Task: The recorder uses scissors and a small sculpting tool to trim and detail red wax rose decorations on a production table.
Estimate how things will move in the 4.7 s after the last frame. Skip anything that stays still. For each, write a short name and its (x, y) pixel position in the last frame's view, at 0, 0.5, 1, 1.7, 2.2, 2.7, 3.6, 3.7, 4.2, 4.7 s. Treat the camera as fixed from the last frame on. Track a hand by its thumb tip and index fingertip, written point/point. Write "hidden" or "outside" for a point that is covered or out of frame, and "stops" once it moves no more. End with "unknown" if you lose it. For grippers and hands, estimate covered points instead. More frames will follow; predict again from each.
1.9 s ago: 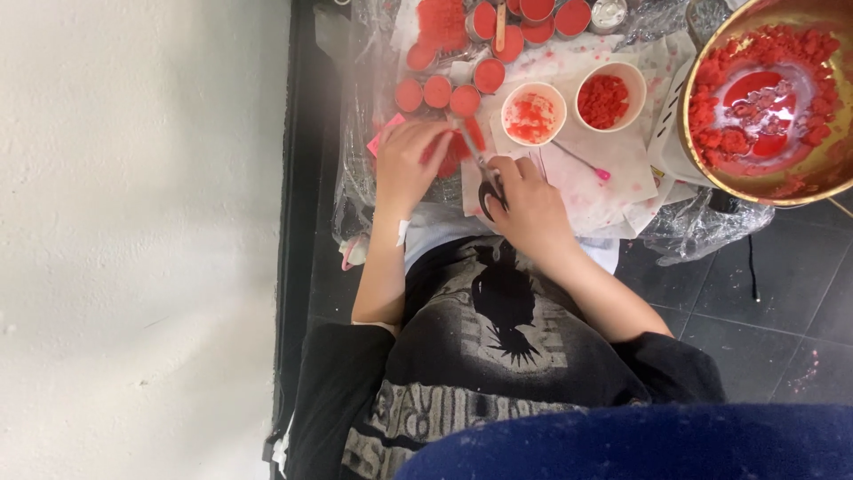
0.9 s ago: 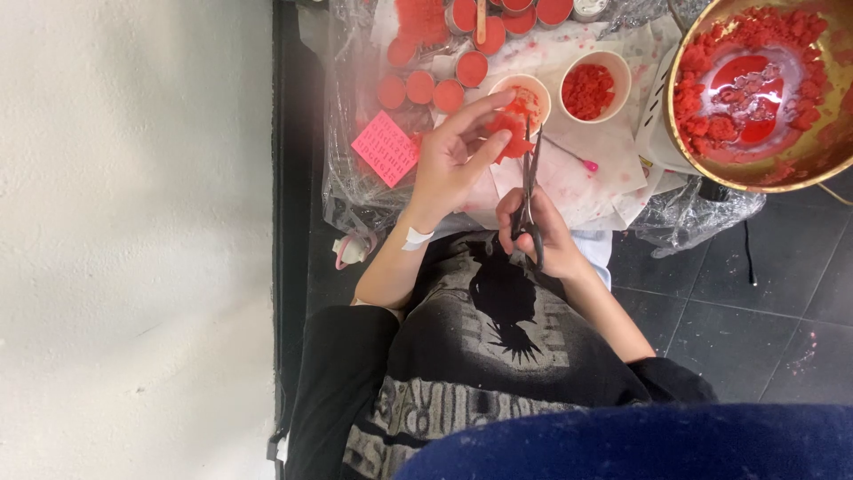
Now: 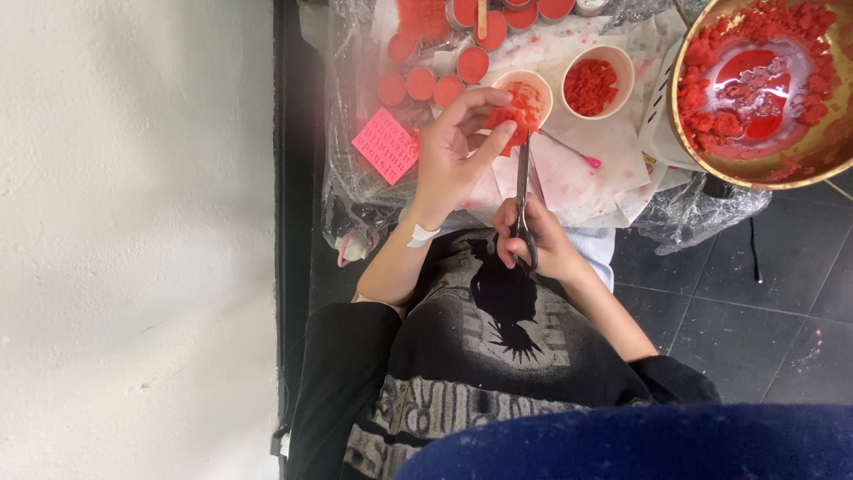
jagged flat red wax piece: (512, 128) (527, 125) (513, 119) (521, 123) (521, 122) (521, 133) (528, 151) (529, 150) (543, 144) (539, 151)
left hand: (509, 132)/(505, 100) (512, 147)/(511, 103) (514, 141)/(505, 104) (509, 138)/(509, 109) (507, 135)/(506, 106) (502, 139)/(516, 107) (511, 144)/(518, 132) (509, 141)/(518, 128) (519, 154)/(515, 130) (522, 153)/(529, 126)
right hand: (510, 248)/(511, 223) (513, 240)/(521, 222) (504, 228)/(518, 220) (505, 245)/(517, 227) (502, 243)/(517, 229) (510, 254)/(513, 235) (509, 252)/(518, 234) (505, 248)/(519, 234) (517, 243)/(531, 232) (518, 245)/(533, 231)

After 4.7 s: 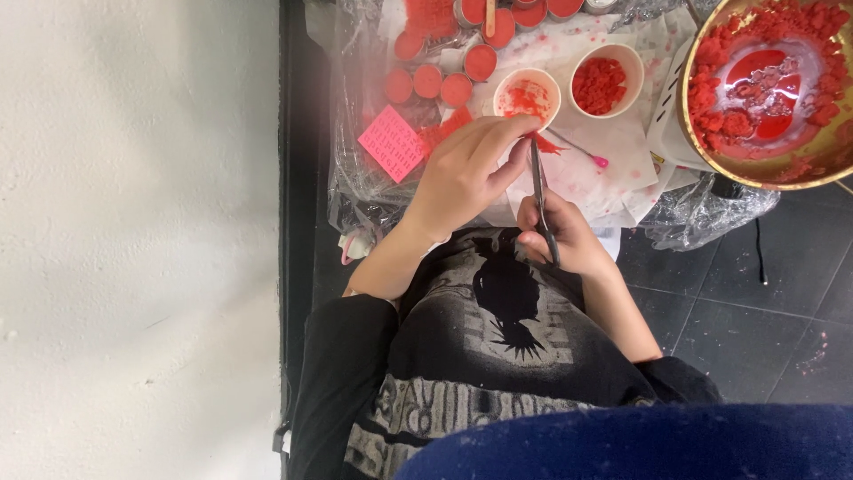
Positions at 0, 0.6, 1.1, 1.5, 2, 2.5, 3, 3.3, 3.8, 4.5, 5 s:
black-handled scissors: (540, 201) (536, 202) (535, 203) (519, 205) (503, 203) (509, 198) (519, 187) (536, 184) stops
jagged flat red wax piece: (544, 143) (534, 147) (529, 150) (507, 155) (502, 142) (497, 131) (492, 121) (491, 120) (518, 129) stops
left hand: (526, 145)/(533, 117) (514, 142)/(530, 108) (518, 155)/(524, 91) (496, 158)/(503, 77) (533, 112)/(540, 38) (588, 78)/(612, 34) (489, 135)/(491, 97) (481, 123)/(477, 85) (507, 141)/(494, 103) (511, 145)/(498, 112) (512, 148)/(501, 115)
right hand: (520, 238)/(536, 224) (518, 242)/(537, 227) (517, 239)/(540, 229) (506, 243)/(526, 232) (484, 231)/(509, 222) (491, 223)/(513, 218) (510, 222)/(521, 213) (540, 227)/(527, 209) (522, 232)/(525, 211) (520, 225)/(529, 207) (521, 219)/(530, 208)

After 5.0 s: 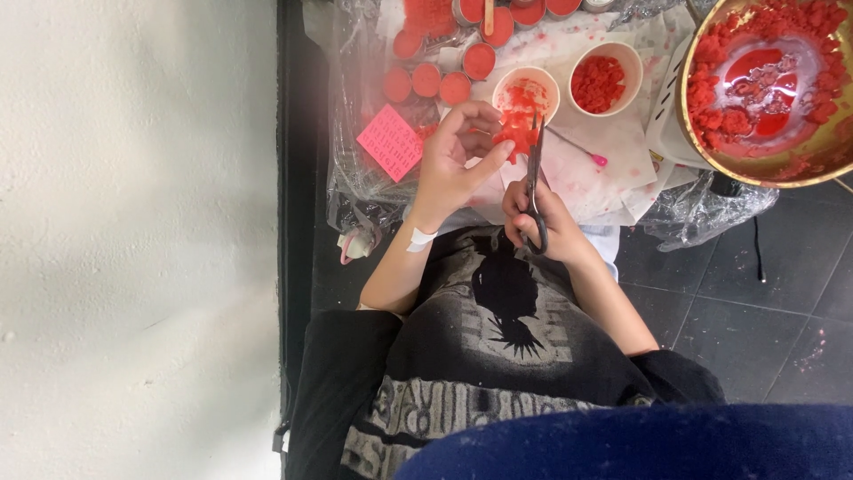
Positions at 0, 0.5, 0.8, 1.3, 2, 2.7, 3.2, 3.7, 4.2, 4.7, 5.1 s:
jagged flat red wax piece: (517, 133) (514, 132) (513, 124) (504, 113) (505, 115) (513, 102) (517, 94) (511, 100) (513, 97) (522, 99) (535, 95)
left hand: (507, 149)/(496, 116) (506, 141)/(496, 108) (506, 124)/(495, 92) (493, 112)/(482, 79) (498, 113)/(486, 82) (506, 117)/(501, 77) (512, 109)/(510, 72) (507, 114)/(503, 81) (509, 110)/(503, 69) (519, 114)/(503, 73) (523, 128)/(509, 88)
right hand: (516, 220)/(525, 209) (515, 221)/(527, 211) (515, 224)/(526, 212) (509, 225)/(521, 217) (511, 225)/(524, 216) (512, 222)/(528, 214) (522, 220)/(536, 208) (521, 218)/(536, 212) (517, 217)/(537, 212) (523, 220)/(541, 214) (525, 214)/(543, 208)

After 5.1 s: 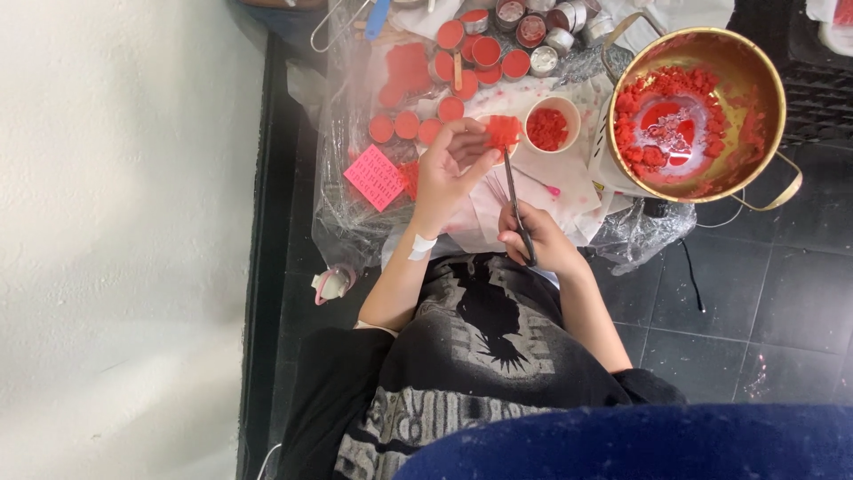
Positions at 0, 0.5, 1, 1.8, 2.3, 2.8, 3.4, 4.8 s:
black-handled scissors: (514, 208) (515, 211) (513, 213) (519, 210) (518, 210) (516, 213) (481, 211) (475, 210)
jagged flat red wax piece: (503, 132) (501, 139) (509, 152) (520, 157) (517, 157) (509, 165) (461, 155) (447, 154)
left hand: (495, 158)/(482, 127) (488, 156)/(486, 120) (492, 154)/(500, 134) (496, 160)/(500, 143) (499, 158)/(491, 131) (495, 167)/(493, 141) (451, 159)/(439, 137) (448, 176)/(451, 136)
right hand: (499, 234)/(514, 231) (504, 245)/(516, 235) (503, 245)/(518, 240) (506, 240)/(519, 235) (509, 244)/(521, 234) (502, 244)/(519, 239) (470, 239)/(487, 235) (463, 236)/(479, 233)

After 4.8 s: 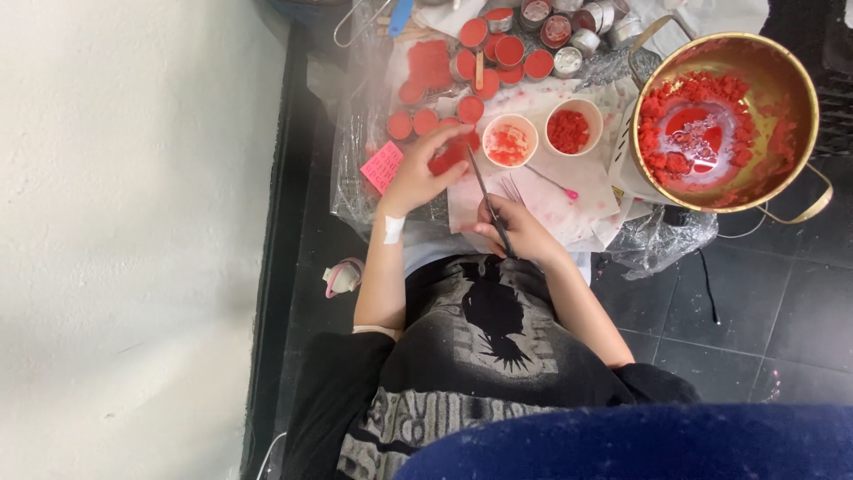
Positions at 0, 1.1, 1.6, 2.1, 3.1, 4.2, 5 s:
black-handled scissors: (488, 203) (561, 144) (578, 141) (525, 195) (525, 193) (524, 195) (529, 199)
jagged flat red wax piece: (462, 144) (513, 160) (517, 149) (510, 138) (512, 139) (513, 145) (517, 136)
left hand: (462, 166)/(467, 126) (498, 171)/(505, 151) (507, 164)/(514, 144) (500, 147)/(500, 132) (508, 151)/(501, 131) (510, 145)/(502, 117) (514, 143)/(494, 99)
right hand: (475, 228)/(491, 226) (530, 168)/(533, 161) (537, 160)/(548, 152) (507, 229)/(505, 208) (505, 225)/(513, 218) (505, 227)/(516, 224) (520, 234)/(518, 226)

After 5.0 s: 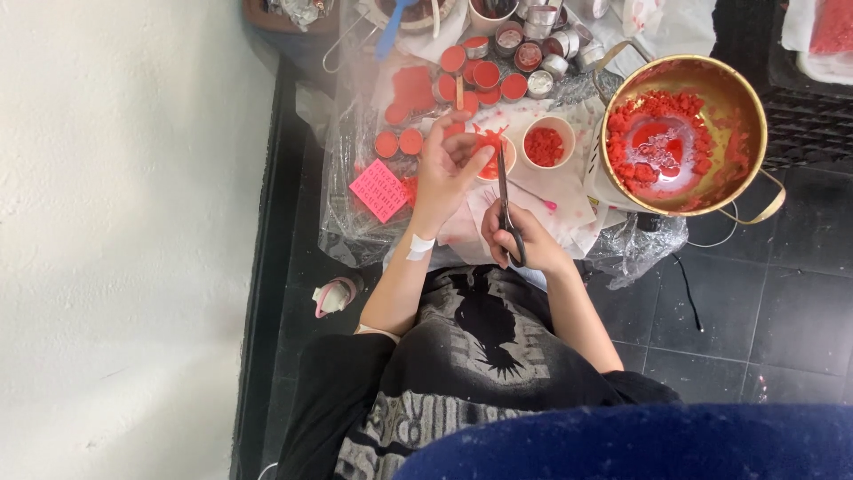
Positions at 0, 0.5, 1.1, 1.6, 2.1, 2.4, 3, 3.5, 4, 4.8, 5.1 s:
jagged flat red wax piece: (489, 147) (491, 145) (490, 148) (493, 145) (494, 147) (493, 143) (494, 143) (490, 137) (495, 139) (509, 140) (510, 140)
left hand: (487, 154)/(466, 114) (491, 154)/(473, 115) (490, 155)/(479, 125) (495, 155)/(481, 124) (495, 153)/(483, 126) (490, 151)/(485, 132) (490, 150)/(493, 132) (484, 138)/(483, 122) (492, 141)/(492, 124) (495, 158)/(491, 140) (496, 159)/(492, 139)

